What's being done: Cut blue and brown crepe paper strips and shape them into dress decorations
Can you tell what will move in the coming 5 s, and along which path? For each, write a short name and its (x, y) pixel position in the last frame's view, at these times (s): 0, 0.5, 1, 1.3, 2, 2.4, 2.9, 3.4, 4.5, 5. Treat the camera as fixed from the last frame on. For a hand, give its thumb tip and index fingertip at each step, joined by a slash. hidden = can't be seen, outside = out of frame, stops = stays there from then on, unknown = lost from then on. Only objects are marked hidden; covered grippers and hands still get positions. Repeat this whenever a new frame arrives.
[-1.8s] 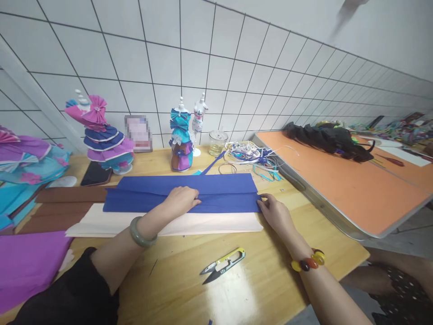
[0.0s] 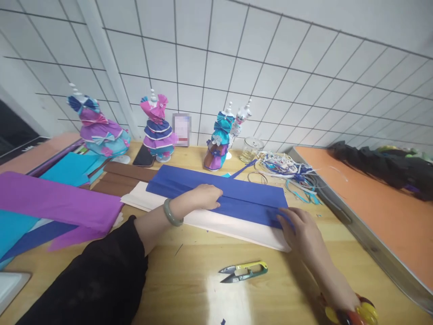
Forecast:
dark blue crepe paper sheet: (218, 196) (223, 199) (223, 198) (221, 197) (213, 200) (213, 197) (213, 196) (216, 199) (218, 203) (222, 203)
left hand: (221, 205)/(219, 201) (217, 212)/(219, 201) (171, 196)/(168, 193) (163, 194)/(164, 191) (166, 202)/(169, 197) (167, 202)/(166, 198) (166, 203)/(166, 199) (167, 202)/(167, 198) (164, 202)/(163, 196) (155, 202)/(158, 194)
right hand: (280, 219)/(278, 211) (239, 234)/(238, 216) (240, 238)/(239, 220) (249, 231)/(245, 218) (257, 224)/(255, 218) (268, 222)/(268, 224) (274, 228)/(276, 227) (280, 225)/(283, 229) unknown

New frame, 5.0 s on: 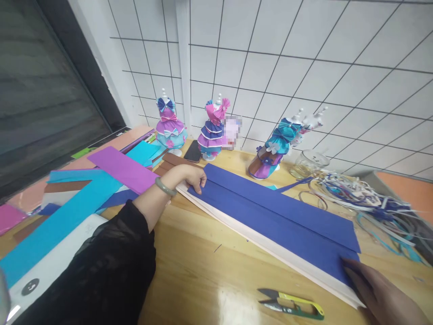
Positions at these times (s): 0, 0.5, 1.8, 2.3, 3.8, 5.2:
right hand: (358, 297)/(339, 263) (340, 267)/(331, 249) (222, 239)/(220, 217) (221, 239)/(220, 215) (349, 307)/(344, 271) (291, 298)/(292, 257)

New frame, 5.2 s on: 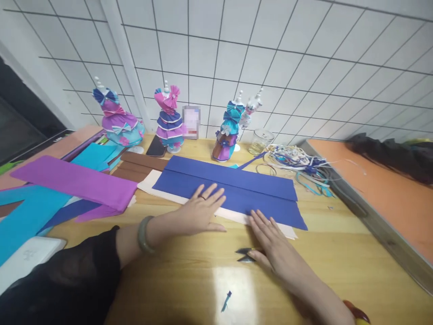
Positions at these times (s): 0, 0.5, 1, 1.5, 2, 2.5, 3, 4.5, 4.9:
yellow-handled thread snips: (248, 255) (248, 255) (286, 256) (320, 239) (313, 232) (309, 235) (307, 235) stops
left hand: (221, 230)/(224, 198) (231, 235)/(231, 209) (287, 216)/(280, 206) (294, 215)/(289, 212) (292, 211)/(289, 210) (290, 214)/(293, 206) stops
right hand: (250, 250)/(249, 219) (279, 264)/(276, 233) (310, 260)/(291, 248) (327, 240)/(323, 234) (325, 234)/(316, 224) (321, 235)/(309, 226) (318, 235)/(307, 226) (314, 234)/(305, 226) (314, 234)/(305, 228)

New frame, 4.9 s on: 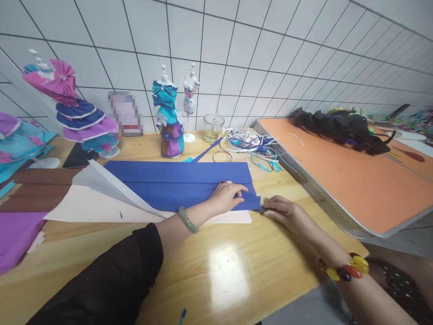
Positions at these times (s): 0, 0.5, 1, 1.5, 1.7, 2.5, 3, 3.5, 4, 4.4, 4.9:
right hand: (267, 214)/(260, 209) (265, 214)/(258, 208) (265, 214)/(258, 208) (264, 215)/(263, 209) (263, 215)/(261, 209) (264, 215)/(264, 211) (260, 212)/(261, 199) (259, 213)/(261, 199) (259, 213)/(262, 201) (257, 213)/(260, 197) (254, 212)/(256, 196)

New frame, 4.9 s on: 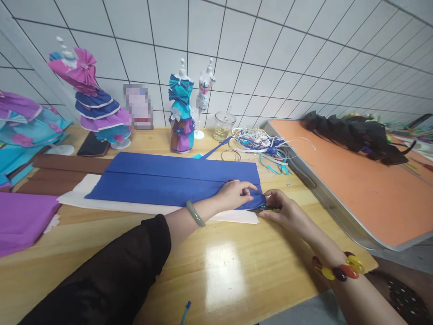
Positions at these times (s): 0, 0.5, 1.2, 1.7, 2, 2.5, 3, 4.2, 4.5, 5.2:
yellow-handled thread snips: (268, 209) (269, 210) (270, 211) (269, 212) (274, 212) (268, 213) (265, 213) (265, 213) (262, 212) (258, 213)
right hand: (261, 213)/(264, 197) (263, 215)/(267, 201) (264, 215)/(268, 202) (262, 214)/(265, 197) (266, 215)/(272, 184) (260, 214)/(264, 183) (258, 214)/(263, 184) (259, 214)/(260, 190) (256, 214)/(258, 187) (253, 213)/(258, 184)

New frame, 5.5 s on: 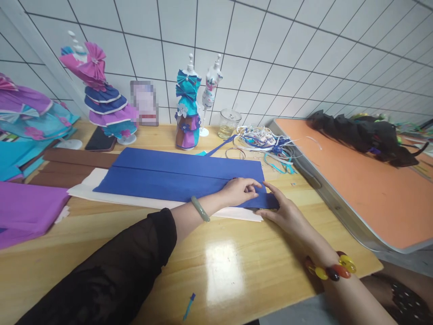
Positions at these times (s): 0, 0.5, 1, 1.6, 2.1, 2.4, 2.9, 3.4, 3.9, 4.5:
yellow-handled thread snips: (265, 211) (260, 210) (260, 210) (269, 214) (292, 230) (277, 224) (265, 222) (269, 216) (260, 212) (255, 211)
left hand: (258, 196)/(262, 189) (258, 196)/(262, 189) (258, 196)/(262, 189) (258, 196)/(262, 189) (255, 197)/(260, 190) (235, 200)/(243, 190) (238, 199)/(238, 193) (237, 195)/(236, 196) (237, 195)/(236, 196) (234, 198)/(237, 190)
right hand: (258, 211)/(263, 183) (254, 211)/(260, 181) (255, 211)/(259, 182) (262, 215)/(269, 185) (291, 234)/(288, 223) (275, 228)/(269, 219) (264, 226)/(259, 217) (269, 222)/(265, 214) (261, 215)/(255, 207) (254, 213)/(250, 204)

